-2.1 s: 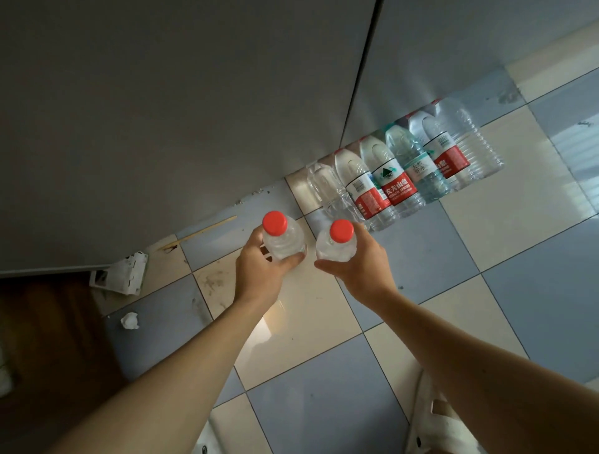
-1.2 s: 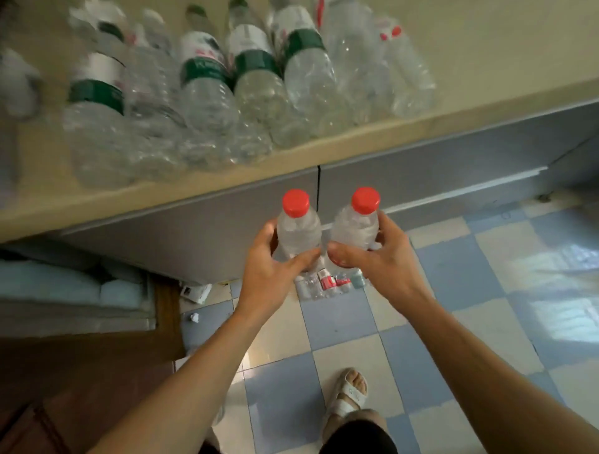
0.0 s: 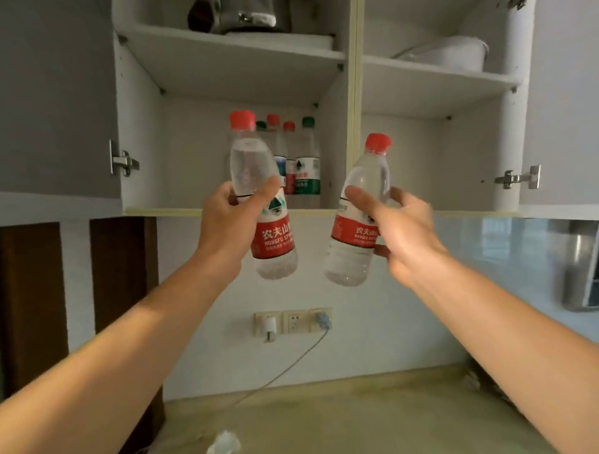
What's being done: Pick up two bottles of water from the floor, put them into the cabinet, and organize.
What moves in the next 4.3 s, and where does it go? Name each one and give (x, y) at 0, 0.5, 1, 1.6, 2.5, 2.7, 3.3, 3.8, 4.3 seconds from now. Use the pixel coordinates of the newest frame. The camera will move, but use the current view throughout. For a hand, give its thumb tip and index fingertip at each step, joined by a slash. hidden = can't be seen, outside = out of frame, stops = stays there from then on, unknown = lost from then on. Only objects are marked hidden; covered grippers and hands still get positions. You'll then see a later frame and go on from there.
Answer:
red-capped water bottle with red label: (263, 198) (273, 154) (270, 160) (275, 162) (287, 163) (287, 163) (281, 164) (233, 162) (210, 165)
red-capped water bottle with red label: (358, 213) (329, 152) (311, 165) (314, 167) stops
clear unlabelled bottle: hidden hidden (244, 159) (244, 159) (244, 159) (244, 159) (234, 168) (197, 166) (183, 165)
left hand: (277, 178)/(263, 185) (288, 132)/(271, 143) (279, 148)/(264, 150) (287, 161)/(272, 158) (261, 165)/(249, 154) (237, 162)/(219, 150) (244, 183)/(234, 166) (211, 183)/(181, 157) (197, 183)/(171, 157)
right hand: (347, 187)/(371, 183) (321, 124)/(332, 119) (305, 149)/(331, 135) (296, 178)/(314, 151) (301, 186)/(310, 162) (294, 185)/(306, 156) (272, 187)/(285, 142) (221, 187)/(240, 140) (207, 190)/(217, 166)

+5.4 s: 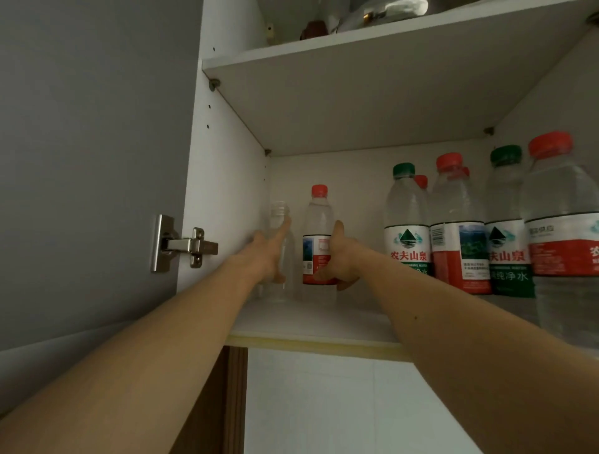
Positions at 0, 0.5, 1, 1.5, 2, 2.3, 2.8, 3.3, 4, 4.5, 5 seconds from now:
red-capped water bottle with red label: (319, 248) (320, 247) (319, 248) (316, 248) (310, 248) (304, 249) (300, 249) stops
green-capped water bottle with green label: (408, 239) (408, 239) (408, 239) (408, 239) (408, 239) (408, 239) (408, 239) (408, 239) (408, 241) (391, 240) (367, 241)
red-capped water bottle with picture label: (459, 239) (459, 239) (459, 239) (459, 239) (459, 239) (459, 239) (459, 239) (459, 239) (459, 239) (445, 238) (439, 239)
left hand: (284, 281)/(289, 215) (280, 282)/(288, 220) (276, 274)/(281, 216) (284, 245)/(268, 225) (237, 231)/(250, 244) (233, 234)/(248, 244) (243, 233)/(247, 240) (275, 244)/(260, 233) (438, 230)/(391, 198) (413, 250)/(388, 211) (384, 249)/(367, 209)
right hand: (313, 275)/(336, 224) (323, 272)/(334, 227) (323, 272)/(333, 228) (318, 275)/(321, 201) (315, 275)/(312, 203) (303, 277)/(308, 210) (298, 269)/(299, 214) (387, 223)/(378, 193) (447, 230)/(455, 164) (438, 229)/(455, 163) (420, 240)/(461, 195)

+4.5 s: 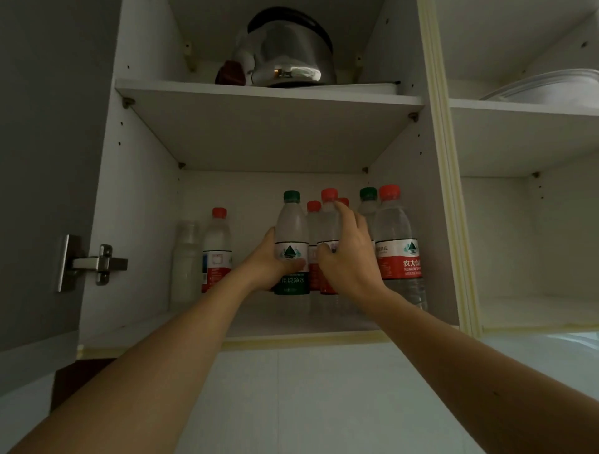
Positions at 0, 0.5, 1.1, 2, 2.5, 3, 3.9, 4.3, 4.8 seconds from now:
green-capped water bottle with green label: (291, 254) (271, 255) (236, 256) (242, 259) (247, 259) (244, 260) (245, 260) (245, 260) (254, 251)
red-capped water bottle with picture label: (329, 253) (326, 253) (283, 253) (273, 258) stops
left hand: (306, 262)/(290, 230) (285, 262)/(272, 228) (253, 267)/(239, 234) (244, 294)/(250, 219) (252, 290)/(254, 226) (253, 287)/(253, 226) (251, 289)/(246, 224) (251, 290)/(245, 225) (269, 249)/(255, 217)
right hand: (322, 247)/(334, 199) (310, 255)/(340, 221) (272, 263)/(284, 243) (267, 275)/(276, 207) (270, 276)/(269, 209) (269, 274)/(262, 219) (268, 287)/(268, 224) (270, 280)/(269, 225) (292, 229)/(292, 202)

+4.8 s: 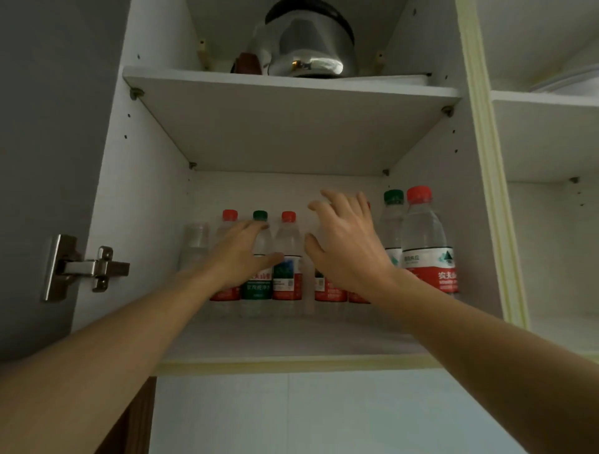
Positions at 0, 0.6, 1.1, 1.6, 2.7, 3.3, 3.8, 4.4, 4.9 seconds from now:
red-capped water bottle with red label: (429, 257) (425, 260) (414, 264) (322, 265) (218, 263) stops
green-capped water bottle with green label: (392, 243) (392, 243) (380, 263) (284, 261) (224, 295) (227, 250) (229, 215) stops
red-capped water bottle with picture label: (361, 276) (361, 276) (361, 276) (361, 276) (361, 276) (370, 262) (371, 263) (357, 265) (353, 266)
left hand: (284, 255)/(268, 220) (411, 222)/(369, 226) (434, 239)/(375, 211) (330, 235)/(286, 199) (250, 257)/(195, 207) (340, 269)/(319, 203) (344, 273)/(328, 207) (329, 283)/(329, 224) (328, 285)/(330, 227)
right hand: (310, 234)/(311, 204) (407, 283)/(431, 248) (403, 275)/(395, 266) (324, 263)/(306, 273) (309, 247)/(308, 232) (361, 282)/(370, 253) (363, 283)/(371, 252) (354, 285)/(358, 270) (341, 284)/(352, 271)

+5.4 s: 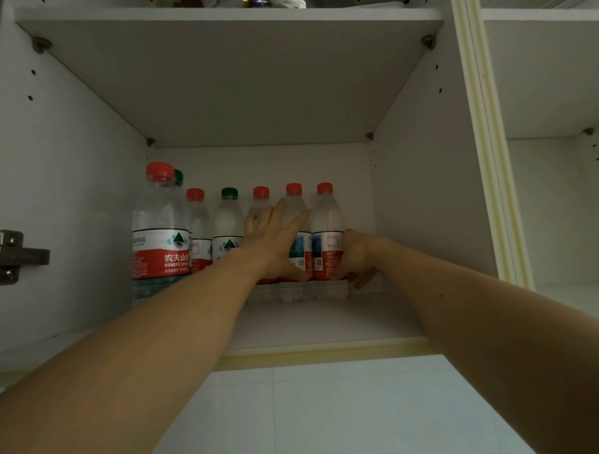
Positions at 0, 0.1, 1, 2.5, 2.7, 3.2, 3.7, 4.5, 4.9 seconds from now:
red-capped water bottle with red label: (160, 243) (160, 243) (160, 243) (345, 234) (354, 236) (355, 239) (358, 240) stops
left hand: (306, 274)/(306, 206) (302, 276)/(305, 206) (299, 219)/(283, 174) (255, 249)/(230, 232) (254, 254)/(231, 236) (242, 252)/(223, 243) (246, 248)/(218, 232) (235, 244)/(210, 230) (259, 236)/(250, 223)
right hand: (330, 281)/(334, 258) (330, 279)/(335, 257) (335, 256)/(348, 235) (328, 242)/(352, 193) (339, 271)/(354, 189) (355, 295)/(333, 224) (356, 291)/(345, 208) (339, 265)/(346, 224) (343, 263)/(341, 261)

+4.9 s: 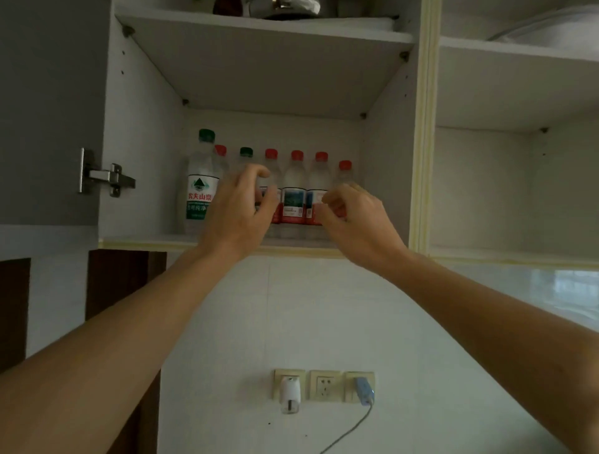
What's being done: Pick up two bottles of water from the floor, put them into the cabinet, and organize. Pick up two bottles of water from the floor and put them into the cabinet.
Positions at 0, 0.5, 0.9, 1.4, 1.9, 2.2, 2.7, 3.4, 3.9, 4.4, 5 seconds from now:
left hand: (274, 182)/(269, 175) (323, 366)/(330, 377) outside unknown
right hand: (319, 202)/(319, 202) (411, 387)/(389, 419) outside unknown

